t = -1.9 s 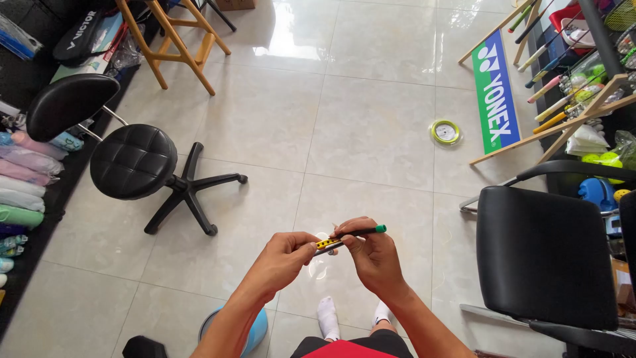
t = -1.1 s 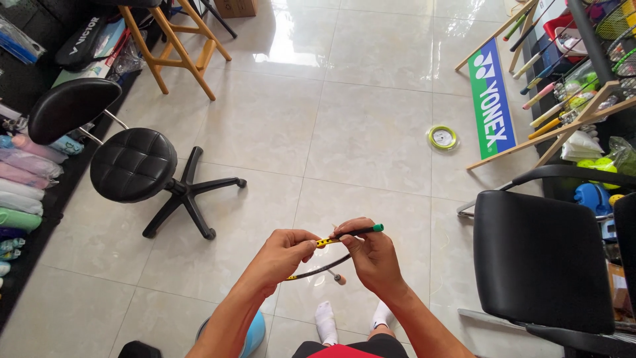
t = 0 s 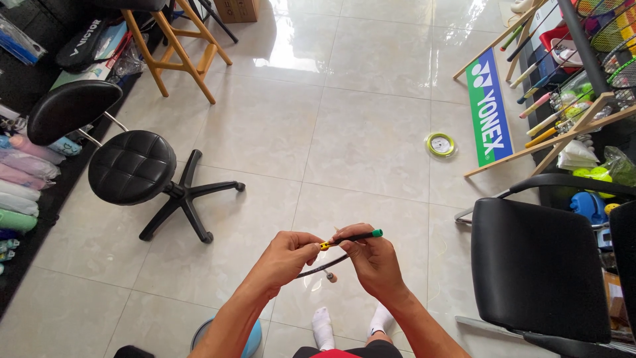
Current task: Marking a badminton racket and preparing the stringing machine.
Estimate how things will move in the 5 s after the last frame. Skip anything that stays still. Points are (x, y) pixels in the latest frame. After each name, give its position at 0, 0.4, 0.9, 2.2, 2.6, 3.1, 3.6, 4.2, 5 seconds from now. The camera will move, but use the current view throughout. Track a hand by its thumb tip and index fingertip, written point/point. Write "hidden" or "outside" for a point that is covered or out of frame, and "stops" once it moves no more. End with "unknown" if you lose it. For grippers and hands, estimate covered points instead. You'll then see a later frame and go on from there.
black marker with green end: (358, 237) (353, 243) (354, 247) (357, 241) (361, 244) (361, 246) (360, 251) (358, 254) (351, 237)
right hand: (344, 243)/(341, 238) (340, 247)/(338, 243) (339, 250)/(337, 246) (342, 248)/(341, 243) (344, 249)/(345, 243) (340, 249)/(343, 244) (337, 251)/(342, 248) (334, 253)/(341, 253) (337, 241)/(338, 236)

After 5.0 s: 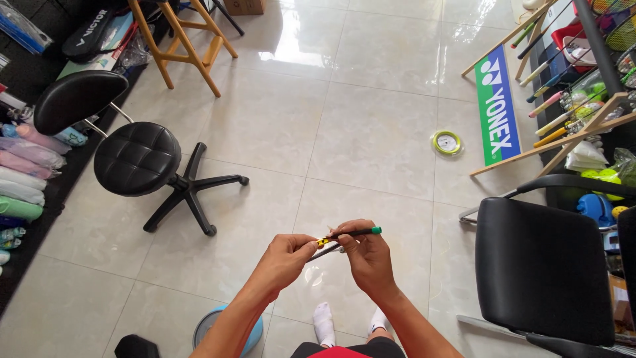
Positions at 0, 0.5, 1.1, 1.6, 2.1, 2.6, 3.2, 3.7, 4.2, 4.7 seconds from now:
yellow and black badminton racket with orange grip: (325, 249) (323, 258) (325, 252) (326, 254) (329, 253) (330, 264) (326, 248) (322, 246) (321, 247) (330, 256)
right hand: (343, 237)/(343, 231) (341, 243)/(340, 239) (340, 244)/(341, 239) (339, 244)/(342, 240) (351, 239)/(352, 237) (345, 236)/(345, 233) (336, 241)/(336, 236) (334, 244)/(332, 238) (331, 242)/(333, 239) (344, 239)/(344, 235)

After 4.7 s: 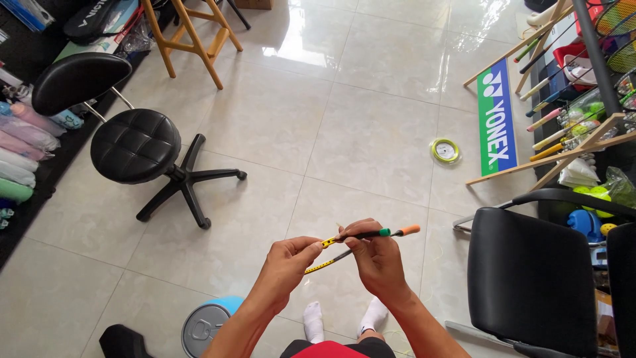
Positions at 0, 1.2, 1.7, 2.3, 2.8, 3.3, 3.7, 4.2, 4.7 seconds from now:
black marker with green end: (366, 235) (362, 243) (364, 246) (357, 247) (362, 237) (357, 238) (359, 240) stops
right hand: (349, 238)/(349, 234) (342, 245)/(345, 240) stops

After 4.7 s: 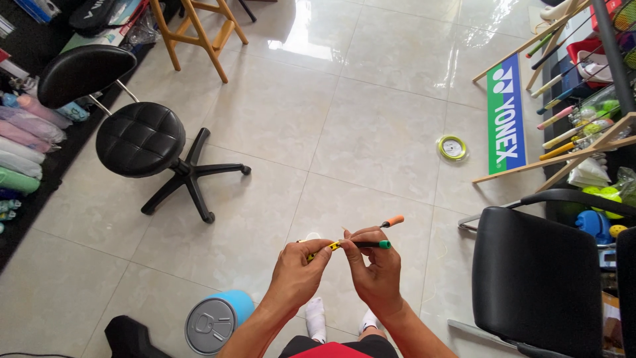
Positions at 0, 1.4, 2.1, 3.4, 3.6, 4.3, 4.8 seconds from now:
yellow and black badminton racket with orange grip: (336, 245) (333, 252) (331, 245) (330, 246) (330, 249) (338, 258) (327, 249)
left hand: (329, 248)/(335, 246) (321, 247)/(328, 249) (324, 245)/(332, 250) (322, 250)/(327, 251) (320, 253)/(326, 253) (322, 254)/(332, 252) (314, 256)/(324, 256)

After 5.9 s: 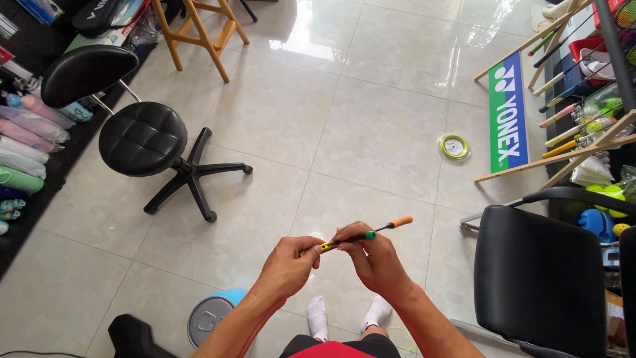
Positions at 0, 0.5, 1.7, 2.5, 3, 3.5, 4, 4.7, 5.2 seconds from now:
left hand: (317, 249)/(328, 254) (317, 247)/(327, 249) (319, 241)/(325, 242) stops

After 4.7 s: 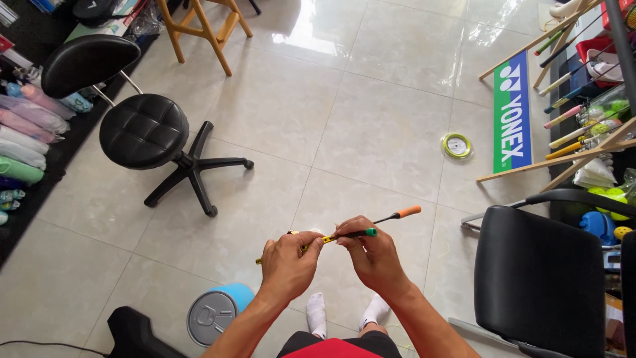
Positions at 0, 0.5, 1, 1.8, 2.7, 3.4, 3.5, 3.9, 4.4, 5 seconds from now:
yellow and black badminton racket with orange grip: (331, 238) (333, 240) (340, 246) (331, 252) (328, 246) (330, 251) (330, 251) (335, 248) (335, 248) (335, 242)
black marker with green end: (355, 234) (357, 234) (369, 231) (351, 237) (347, 238) (349, 242) (350, 241) (367, 239) (365, 239) (361, 237)
right hand: (341, 238)/(341, 235) (340, 237)/(343, 236) (349, 233)/(351, 227) (340, 242)/(337, 240) (336, 243)/(336, 240) (334, 245)/(339, 243) (334, 244)/(339, 243) (350, 242)/(350, 238) stops

